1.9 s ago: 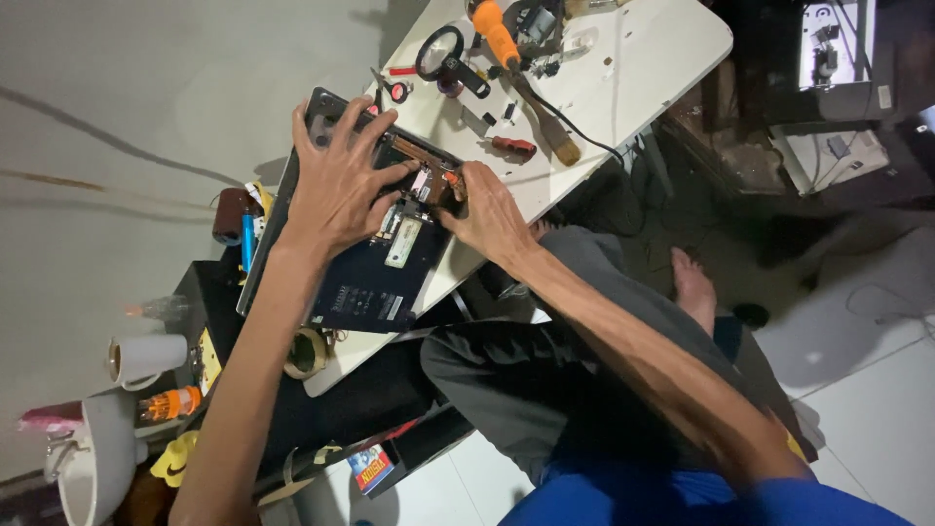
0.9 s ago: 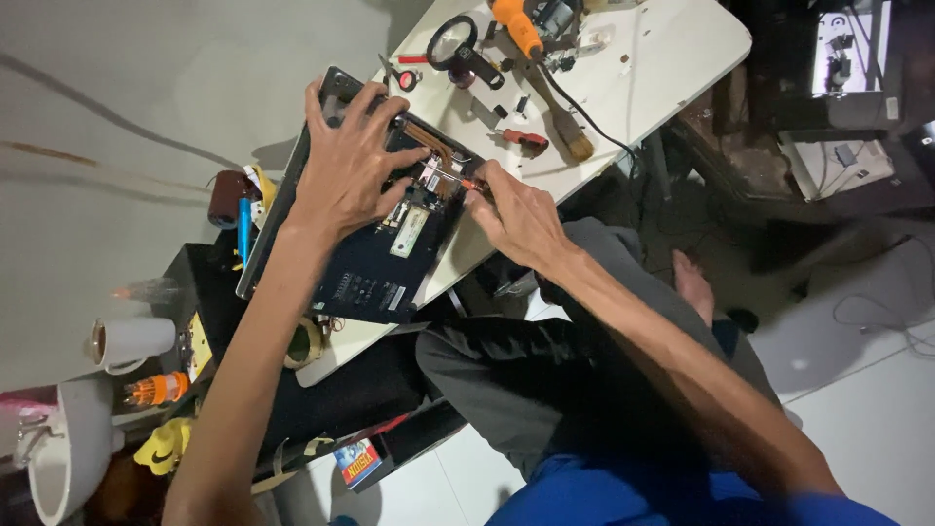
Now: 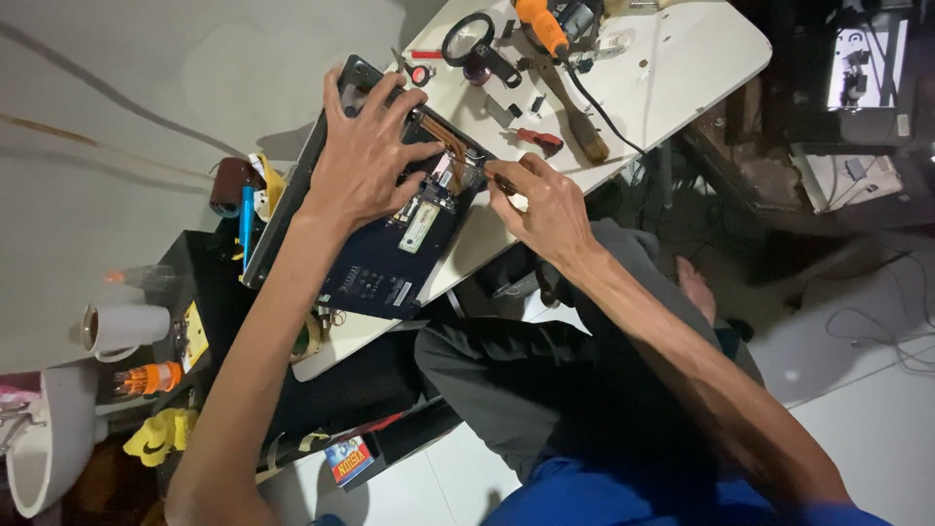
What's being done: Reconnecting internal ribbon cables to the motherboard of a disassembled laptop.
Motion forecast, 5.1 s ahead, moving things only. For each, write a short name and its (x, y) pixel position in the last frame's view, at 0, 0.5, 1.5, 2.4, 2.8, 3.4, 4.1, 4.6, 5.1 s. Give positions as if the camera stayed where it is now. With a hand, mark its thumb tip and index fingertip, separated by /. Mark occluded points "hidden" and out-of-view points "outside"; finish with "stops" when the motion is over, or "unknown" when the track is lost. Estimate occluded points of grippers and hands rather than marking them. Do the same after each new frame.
small orange and black screwdriver: (497, 177) (494, 175) (479, 168) (473, 165) (472, 167) (474, 166) (470, 167) (472, 163) (504, 196)
left hand: (416, 176)/(437, 148) (418, 176)/(438, 147) (415, 176)/(436, 147) (418, 174)/(435, 145) (418, 173)/(435, 146) (417, 170)/(433, 143) (422, 167)/(432, 143) (425, 171)/(435, 142) (438, 158)/(431, 150)
right hand: (496, 190)/(491, 167) (494, 189)/(489, 167) (480, 179)/(501, 169) (474, 171)/(500, 169) (466, 171)/(503, 176) (477, 177)/(485, 162) (475, 177)/(482, 163) (474, 174)/(486, 160) (493, 205)/(499, 195)

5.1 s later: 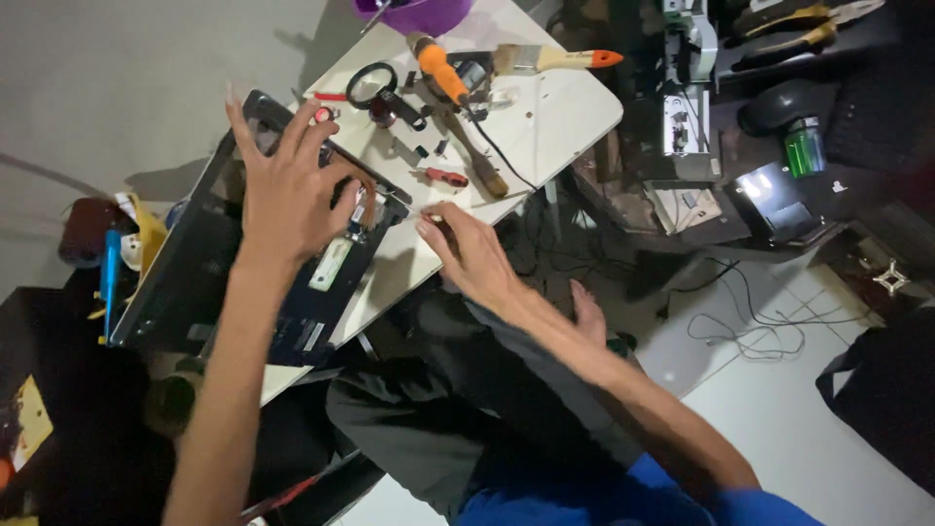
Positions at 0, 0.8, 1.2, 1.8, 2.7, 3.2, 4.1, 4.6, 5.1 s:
small orange and black screwdriver: (430, 218) (485, 286) (485, 286) (481, 278) (477, 256) (462, 257) (404, 228) (403, 225) (393, 221)
left hand: (356, 183)/(347, 175) (498, 143)/(494, 145) (491, 144)/(495, 145) (456, 185)/(462, 190) (418, 226)/(423, 230) (417, 235)/(423, 238) (420, 296)/(421, 283) (366, 325)/(385, 325) (235, 255)/(219, 248)
right hand: (421, 226)/(423, 217) (485, 289)/(474, 285) (482, 289)/(473, 283) (486, 286)/(475, 276) (469, 258)/(455, 245) (465, 262)/(446, 252) (401, 234)/(395, 223) (399, 238)/(397, 226) (400, 232)/(402, 219)

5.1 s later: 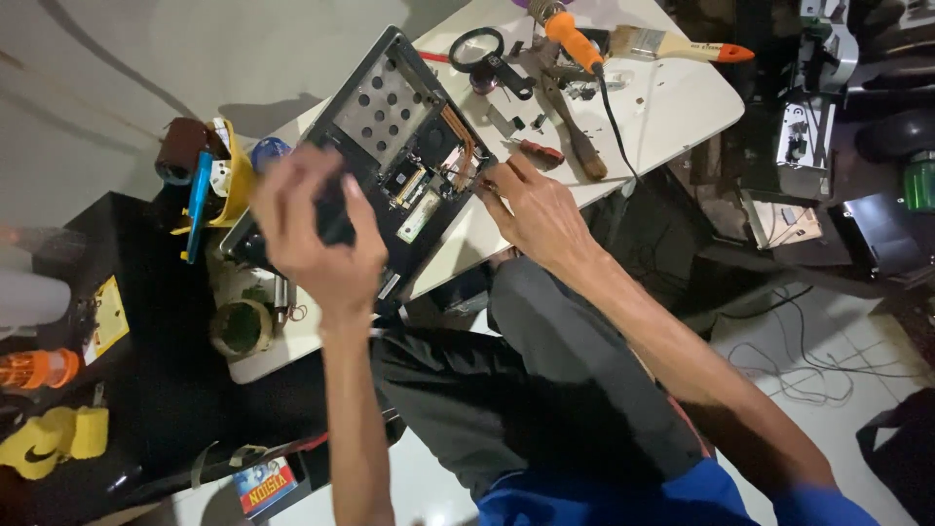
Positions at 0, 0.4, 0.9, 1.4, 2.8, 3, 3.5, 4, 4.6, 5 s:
small orange and black screwdriver: (482, 181) (474, 178) (470, 175) (477, 180) (468, 176) (465, 176) (466, 178) (462, 171) stops
left hand: (349, 172)/(338, 160) (341, 110)/(333, 95) (336, 119)/(334, 89) (333, 116)/(333, 89) (328, 114)/(325, 88) stops
right hand: (486, 193)/(490, 181) (478, 187)/(488, 178) (461, 182)/(494, 183) (476, 190)/(485, 176) (467, 183)/(481, 173) (453, 185)/(476, 164) (468, 186)/(475, 176) (457, 171)/(477, 175) (451, 181)/(472, 176) (451, 180)/(474, 177)

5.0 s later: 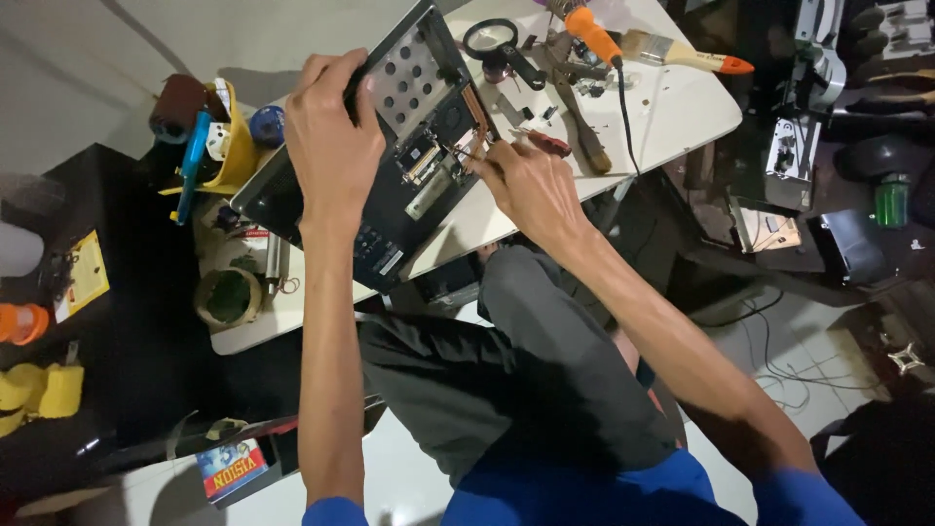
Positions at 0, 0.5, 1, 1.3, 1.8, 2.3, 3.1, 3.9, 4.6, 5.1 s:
small orange and black screwdriver: (481, 161) (484, 165) (487, 168) (485, 163) (480, 165) (485, 166) (543, 160) (514, 153) (568, 203) (572, 239)
left hand: (365, 86)/(365, 58) (365, 87)/(367, 58) (369, 89)/(368, 59) (367, 92)/(367, 60) (367, 93)/(370, 61) (364, 90)/(369, 62) (359, 87)/(368, 63) (366, 92)/(367, 52) (514, 251)/(517, 228) (514, 245)/(522, 223)
right hand: (474, 167)/(496, 166) (476, 175)/(485, 150) (483, 181)/(492, 151) (478, 165)/(497, 170) (477, 166)/(495, 169) (479, 171)/(493, 171) (530, 163)/(536, 170) (483, 167)/(508, 165) (535, 202)/(559, 221) (549, 237)/(567, 257)

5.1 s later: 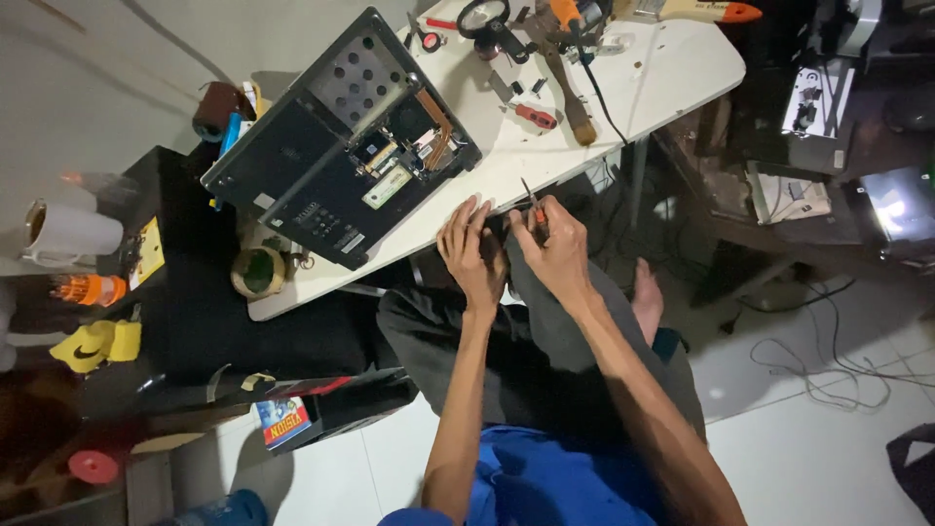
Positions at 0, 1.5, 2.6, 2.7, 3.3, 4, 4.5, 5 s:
small orange and black screwdriver: (539, 213) (608, 216) (612, 215) (613, 216) (602, 215) (489, 197) (485, 202) (489, 205)
left hand: (487, 221)/(492, 199) (570, 124)/(575, 109) (577, 113)/(574, 113) (576, 113)/(572, 114) (511, 172)/(507, 174) (477, 186)/(472, 180) (465, 178)/(457, 169) (463, 180)/(456, 174)
right hand: (516, 212)/(534, 232) (586, 207)/(599, 229) (589, 205)/(604, 227) (591, 203)/(603, 228) (577, 208)/(594, 227) (483, 204)/(474, 176) (483, 210)/(476, 190) (485, 214)/(475, 197)

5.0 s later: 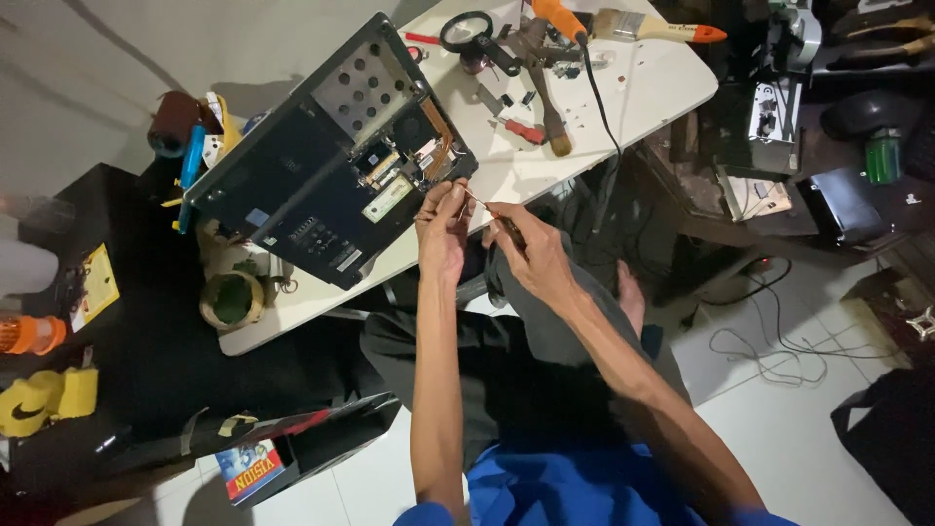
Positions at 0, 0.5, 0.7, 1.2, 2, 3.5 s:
small orange and black screwdriver: (500, 218) (496, 218) (492, 217) (487, 203) (480, 203) (482, 188)
left hand: (458, 193)/(449, 187) (460, 197)/(449, 191) (456, 195)/(447, 188) (458, 204)/(458, 195) (459, 200)/(459, 188) (235, 256)/(289, 225)
right hand: (496, 227)/(485, 210) (495, 225)/(487, 208) (494, 224)/(483, 206) (485, 208)/(479, 189) (473, 209)/(469, 197) (472, 195)/(484, 185)

